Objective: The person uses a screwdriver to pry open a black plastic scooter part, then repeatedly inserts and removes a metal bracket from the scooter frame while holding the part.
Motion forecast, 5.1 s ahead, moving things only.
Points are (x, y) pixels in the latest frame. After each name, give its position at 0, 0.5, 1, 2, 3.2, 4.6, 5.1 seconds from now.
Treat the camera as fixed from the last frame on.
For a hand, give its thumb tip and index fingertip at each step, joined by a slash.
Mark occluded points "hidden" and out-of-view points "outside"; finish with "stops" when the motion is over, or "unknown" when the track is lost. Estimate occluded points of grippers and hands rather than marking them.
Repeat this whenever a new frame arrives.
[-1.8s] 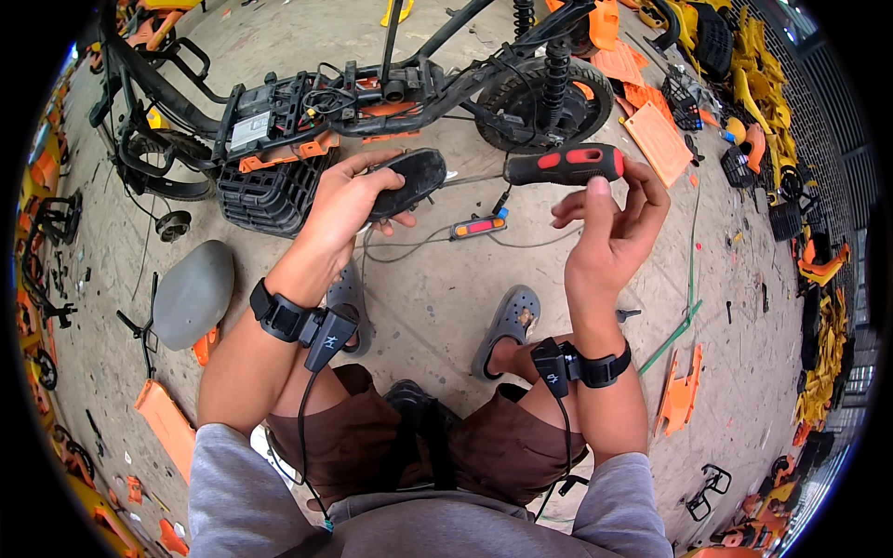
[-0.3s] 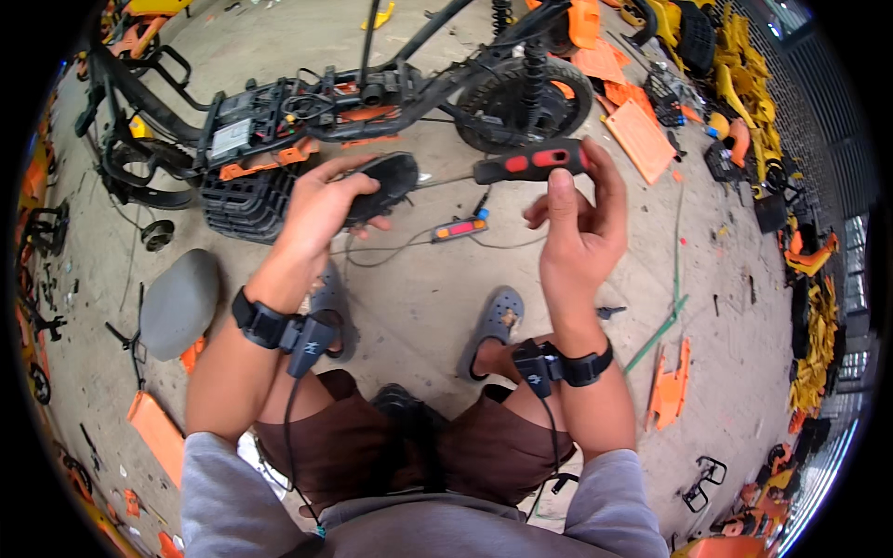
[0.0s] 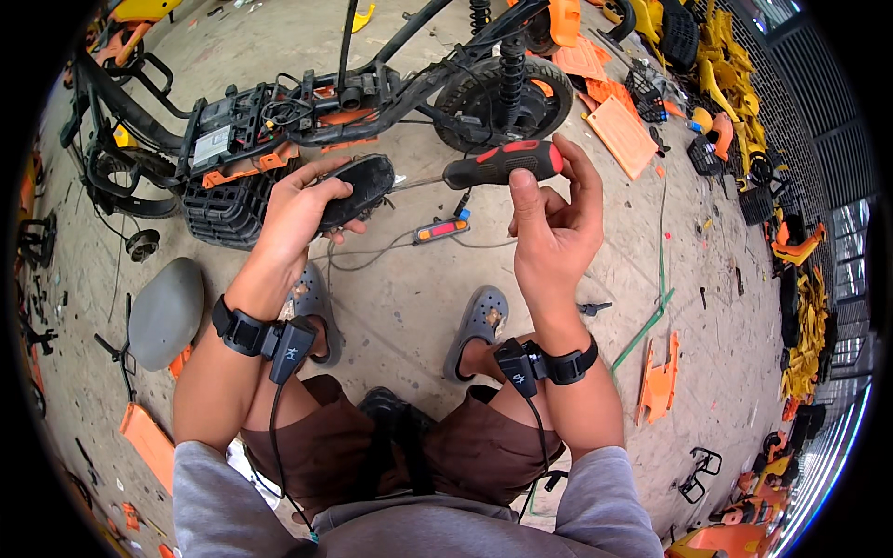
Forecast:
black oval plastic scooter part with white bracket: (354, 190) (357, 188) (358, 188) (359, 186) (350, 156) (364, 154) (374, 160)
red and black screwdriver: (493, 166) (497, 163) (502, 169) (509, 167) (539, 184) (457, 276) (453, 281)
left hand: (345, 185)/(348, 166) (346, 186)/(349, 166) (347, 186)/(349, 166) (345, 183)/(346, 160) (305, 140)/(350, 132) (328, 144)/(356, 123) (343, 150)/(373, 130)
right hand: (527, 179)/(558, 135) (535, 173)/(568, 140) (552, 169)/(570, 145) (549, 170)/(574, 143) (595, 187)/(608, 157) (458, 272)/(472, 265) (454, 282)/(466, 272)

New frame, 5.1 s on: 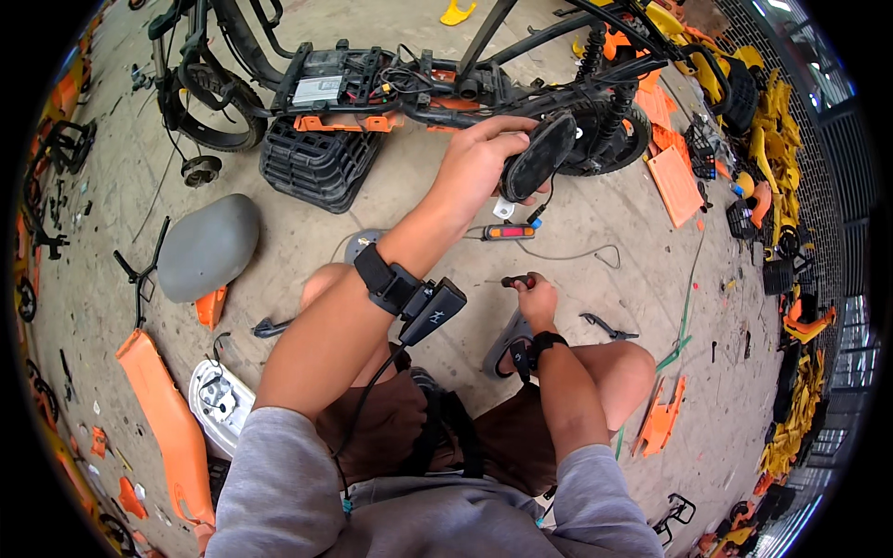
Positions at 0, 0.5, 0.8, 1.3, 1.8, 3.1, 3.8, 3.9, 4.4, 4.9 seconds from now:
black oval plastic scooter part with white bracket: (540, 155) (536, 154) (537, 153) (510, 143) (470, 141) hidden (504, 174) stops
red and black screwdriver: (515, 282) (515, 277) (521, 261) (535, 231) (622, 220) (646, 213) stops
left hand: (521, 137)/(540, 129) (517, 135)/(534, 126) (516, 133)/(532, 126) (487, 126)/(504, 119) (450, 121)/(464, 118) unknown
right hand: (517, 282)/(529, 276) (519, 275)/(530, 273) (530, 258)/(539, 261) (560, 225)/(565, 225) (674, 230)/(661, 218) (687, 243)/(689, 228) stops

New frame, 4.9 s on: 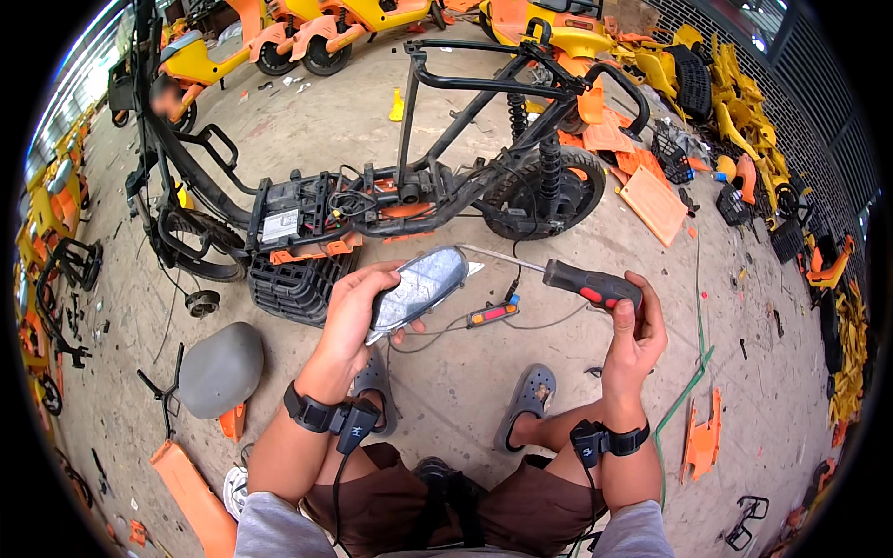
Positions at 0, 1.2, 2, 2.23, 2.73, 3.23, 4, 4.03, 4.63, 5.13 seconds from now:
black oval plastic scooter part with white bracket: (420, 287) (419, 289) (421, 286) (421, 286) (420, 283) (413, 280) (417, 281) (416, 281) (421, 277) (437, 271)
left hand: (393, 275)/(413, 269) (392, 275)/(411, 269) (397, 277)/(410, 266) (395, 274)/(413, 266) (389, 269)/(412, 263) (383, 267)/(413, 265) (391, 271)/(409, 257) (391, 271)/(409, 257) (403, 275)/(410, 258) (441, 298)/(429, 258)
right hand: (623, 297)/(629, 275) (623, 298)/(630, 275) (617, 300)/(629, 276) (617, 301)/(627, 277) (620, 296)/(628, 273) (623, 297)/(626, 272) (618, 300)/(633, 274) (618, 301)/(633, 275) (608, 305)/(625, 277) (615, 280)/(604, 268)

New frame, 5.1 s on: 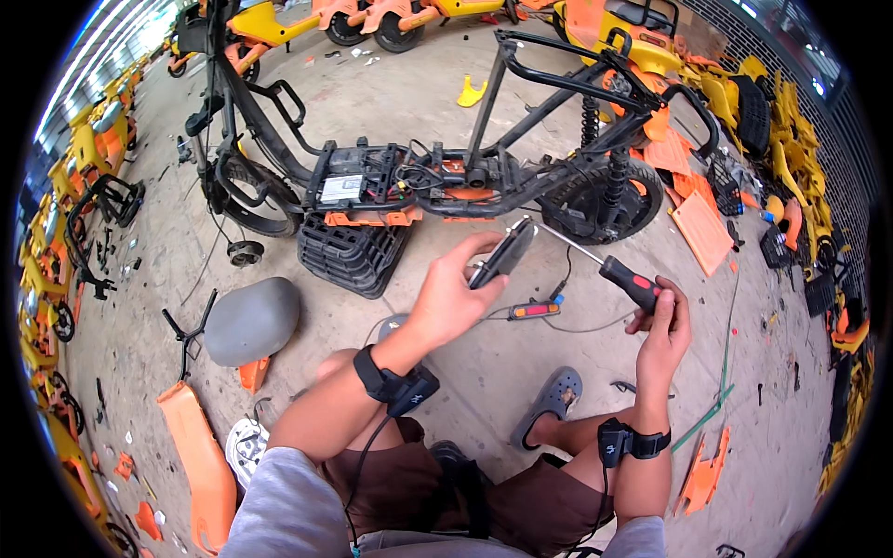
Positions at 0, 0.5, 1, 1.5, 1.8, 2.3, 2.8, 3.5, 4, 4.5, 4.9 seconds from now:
black oval plastic scooter part with white bracket: (504, 254) (515, 255) (531, 256) (520, 250) (509, 244) (499, 245) stops
left hand: (504, 281)/(498, 240) (515, 291)/(513, 245) (523, 289)/(525, 246) (519, 285)/(516, 236) (506, 278)/(502, 232) (496, 278)/(494, 226) (494, 283)/(496, 227) (491, 284)/(499, 227) (491, 287)/(503, 230) (489, 283)/(497, 225) (486, 284)/(496, 226)
right hand: (668, 292)/(659, 279) (666, 285)/(662, 273) (677, 280)/(675, 265) (669, 283)/(674, 263) (656, 279)/(660, 264) (653, 285)/(656, 267) (648, 294)/(661, 268) (651, 286)/(658, 269) (650, 284)/(651, 271) (649, 284)/(647, 268) (639, 287)/(644, 270)

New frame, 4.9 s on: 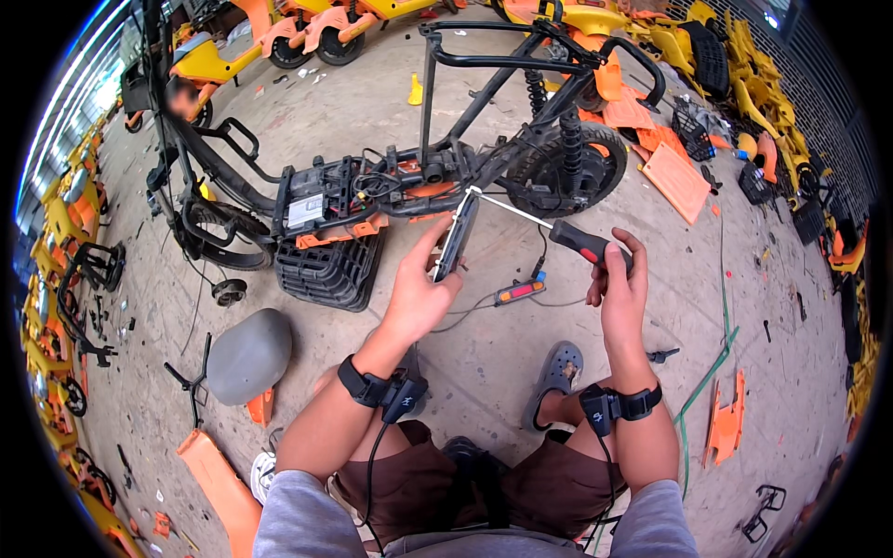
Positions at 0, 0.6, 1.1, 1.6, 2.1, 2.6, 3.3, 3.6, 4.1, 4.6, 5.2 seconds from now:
black oval plastic scooter part with white bracket: (455, 237) (456, 235) (450, 235) (455, 235) (461, 235) (465, 231) (467, 231) (436, 222) (442, 244) (444, 237) (440, 232)
red and black screwdriver: (573, 240) (575, 240) (570, 239) (575, 240) (573, 243) (573, 245) (570, 247) (592, 247) (580, 245) stops
left hand: (454, 277)/(453, 218) (452, 276)/(451, 217) (447, 278)/(447, 215) (450, 277)/(451, 216) (452, 274)/(460, 216) (458, 269)/(457, 222) (461, 266)/(453, 226) (446, 252)/(436, 229) (443, 242)/(449, 236) (454, 240)/(432, 229) (447, 245)/(440, 226)
right hand: (610, 251)/(614, 233) (617, 244)/(610, 236) (609, 246)/(609, 234) (619, 241)/(609, 238) (617, 245)/(605, 255) (621, 237)/(605, 270) (621, 245)/(593, 253) (638, 245)/(605, 245) (629, 245)/(599, 247) (626, 245)/(605, 264) (630, 245)/(601, 250)

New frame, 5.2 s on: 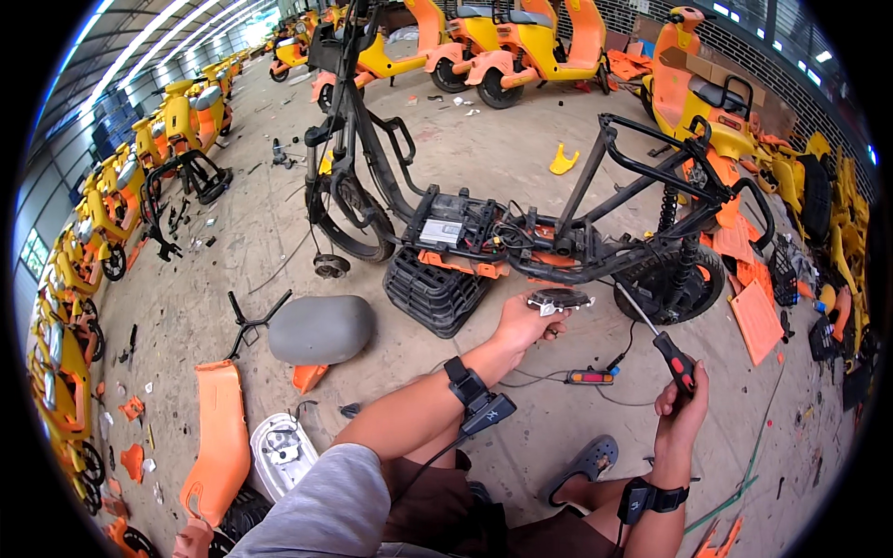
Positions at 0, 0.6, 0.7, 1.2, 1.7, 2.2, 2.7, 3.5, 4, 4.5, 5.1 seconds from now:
black oval plastic scooter part with white bracket: (561, 300) (557, 296) (557, 296) (550, 286) (542, 282) (531, 277) (533, 285) (559, 297) (549, 289) stops
left hand: (563, 313)/(562, 295) (553, 306)/(557, 303) (553, 306)/(557, 303) (546, 297)/(550, 299) (540, 293)/(546, 300) (527, 289)/(535, 293) (532, 294)/(537, 296) (554, 304)/(558, 310) (543, 295)/(547, 303) stops
right hand: (705, 360)/(682, 359) (706, 360)/(681, 358) (706, 360)/(682, 358) (705, 360)/(681, 361) (704, 361)/(680, 363) (700, 359)/(675, 357) (702, 363)/(677, 363) (709, 358)/(689, 379) stops

